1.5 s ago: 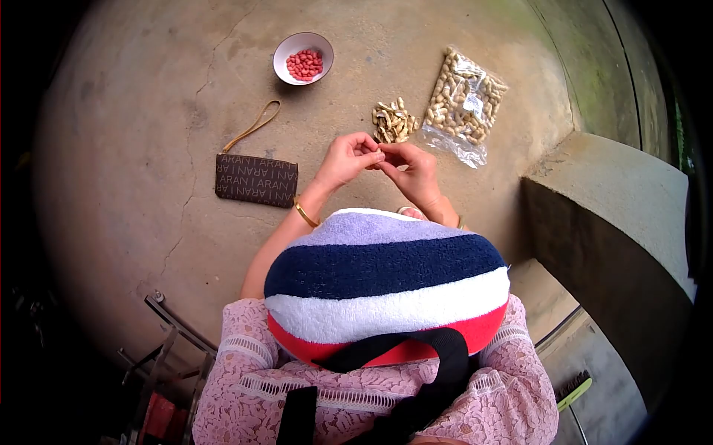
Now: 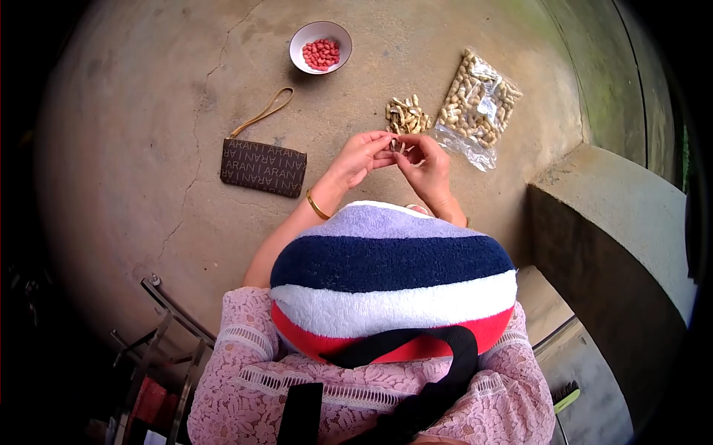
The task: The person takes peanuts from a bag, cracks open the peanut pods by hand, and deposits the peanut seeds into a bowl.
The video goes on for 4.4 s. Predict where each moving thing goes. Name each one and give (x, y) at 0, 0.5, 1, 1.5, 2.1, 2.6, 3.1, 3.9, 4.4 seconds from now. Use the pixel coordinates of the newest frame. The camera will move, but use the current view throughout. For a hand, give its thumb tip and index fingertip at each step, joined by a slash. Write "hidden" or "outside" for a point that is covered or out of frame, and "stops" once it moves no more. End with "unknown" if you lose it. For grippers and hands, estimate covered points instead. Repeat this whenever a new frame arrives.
peanut pod: (397, 146) (401, 148) (396, 148) (419, 135) hidden hidden hidden hidden hidden
red peanut seeds: hidden hidden hidden (351, 111) (319, 52) hidden hidden hidden hidden
left hand: (388, 136)/(397, 140) (393, 146)/(396, 139) (383, 142)/(391, 140) (343, 109)/(357, 103) (305, 44)/(319, 46) (314, 52)/(325, 52) (362, 138)/(372, 139) unknown
right hand: (400, 154)/(404, 140) (399, 155)/(402, 141) (395, 154)/(400, 141) (415, 137)/(420, 130) (435, 228)/(441, 246) (440, 219)/(441, 239) (434, 229)/(439, 242) (479, 127)/(478, 119) (481, 139)/(484, 142)

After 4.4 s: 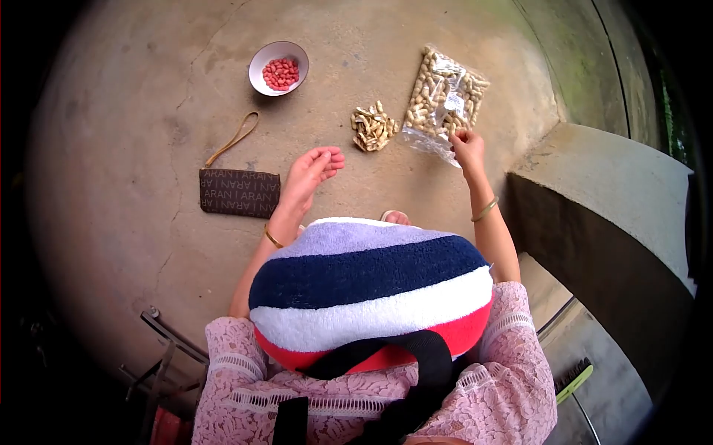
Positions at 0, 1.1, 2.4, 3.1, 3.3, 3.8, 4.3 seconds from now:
peanut pod: (452, 135) (353, 154) (355, 157) (358, 161) stops
left hand: (329, 154)/(339, 152) (349, 153)/(353, 149) (357, 164)/(355, 154) (356, 164)/(359, 158) (356, 165)/(361, 157) (355, 157)/(360, 157) (352, 154)/(359, 152)
right hand: (451, 135)/(454, 138) (355, 166)/(360, 156) (354, 172)/(357, 147) stops

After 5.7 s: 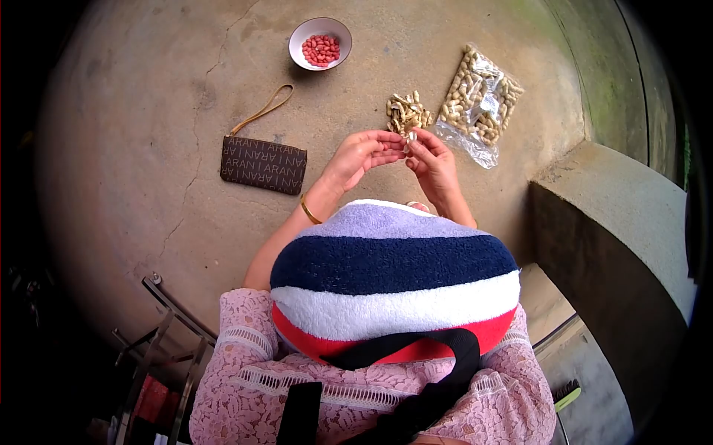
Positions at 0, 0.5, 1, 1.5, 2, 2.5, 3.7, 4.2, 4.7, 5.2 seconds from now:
peanut pod: (410, 139) (425, 134) (418, 133) hidden hidden hidden hidden hidden hidden hidden
peanut pod: hidden hidden hidden hidden hidden (483, 144) (391, 150) (395, 148) (391, 149) (394, 144)
red peanut seeds: (389, 147) (343, 114) (319, 47) hidden hidden hidden hidden hidden hidden hidden
left hand: (383, 144)/(399, 140) (343, 113)/(355, 105) (312, 34)/(320, 35) (331, 112)/(340, 109) (339, 135)/(348, 134) (351, 131)/(359, 131) (393, 138)/(393, 139) (393, 140)/(393, 140) (392, 145)/(391, 140) (394, 156)/(394, 160)
right hand: (413, 144)/(411, 130) (416, 139)/(417, 135) (420, 141)/(422, 136) (475, 138)/(473, 135) (473, 120)/(471, 121) (483, 141)/(484, 145) (391, 162)/(398, 136) (387, 159)/(397, 137) (387, 161)/(396, 135) (393, 156)/(400, 136)

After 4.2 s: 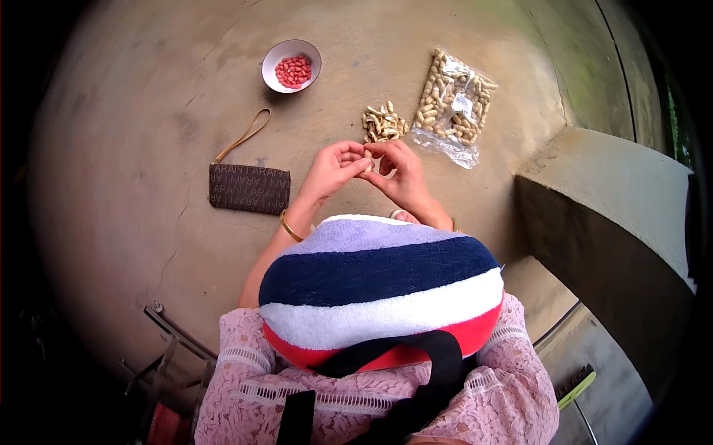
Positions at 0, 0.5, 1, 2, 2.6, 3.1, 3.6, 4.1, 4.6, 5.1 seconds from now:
peanut pod: (369, 161) (365, 162) (367, 157) hidden hidden (371, 161) (369, 163) (371, 164) (373, 165) (399, 131)
left hand: (365, 154)/(366, 153) (366, 158)/(365, 154) (370, 169)/(370, 173) (371, 161)/(374, 153) (371, 156)/(370, 157) (365, 153)/(369, 154) (364, 156)/(375, 152) (368, 168)/(380, 157) (364, 162)/(375, 158) (321, 136)/(331, 131)
right hand: (362, 173)/(369, 150) (362, 174)/(367, 149) (368, 169)/(371, 149) (366, 178)/(369, 151) (366, 176)/(367, 152) (367, 173)/(371, 147) (369, 177)/(365, 148) (373, 175)/(368, 149) (373, 174)/(369, 150) (391, 146)/(402, 121)

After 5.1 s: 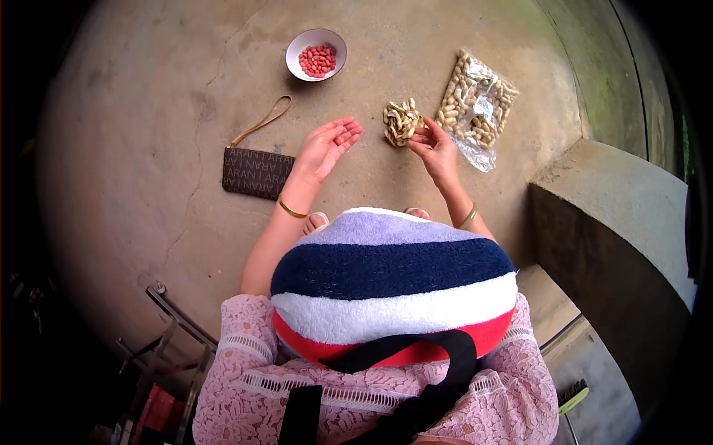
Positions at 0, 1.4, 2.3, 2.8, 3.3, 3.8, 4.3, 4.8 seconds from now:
peanut pod: hidden hidden (417, 140) (376, 147) (380, 155) (380, 153) (383, 152) (384, 158)
left hand: (343, 127)/(353, 122) (336, 128)/(345, 125) (386, 138)/(390, 137) (373, 135)/(377, 138) (378, 142)/(383, 145) (381, 155)/(383, 148) (386, 160)/(383, 151) (383, 153)/(383, 154)
right hand: (411, 142)/(423, 119) (470, 127)/(468, 118) (423, 147)/(416, 151) (420, 229)/(428, 232) (383, 169)/(387, 132) (377, 167)/(382, 142) stops

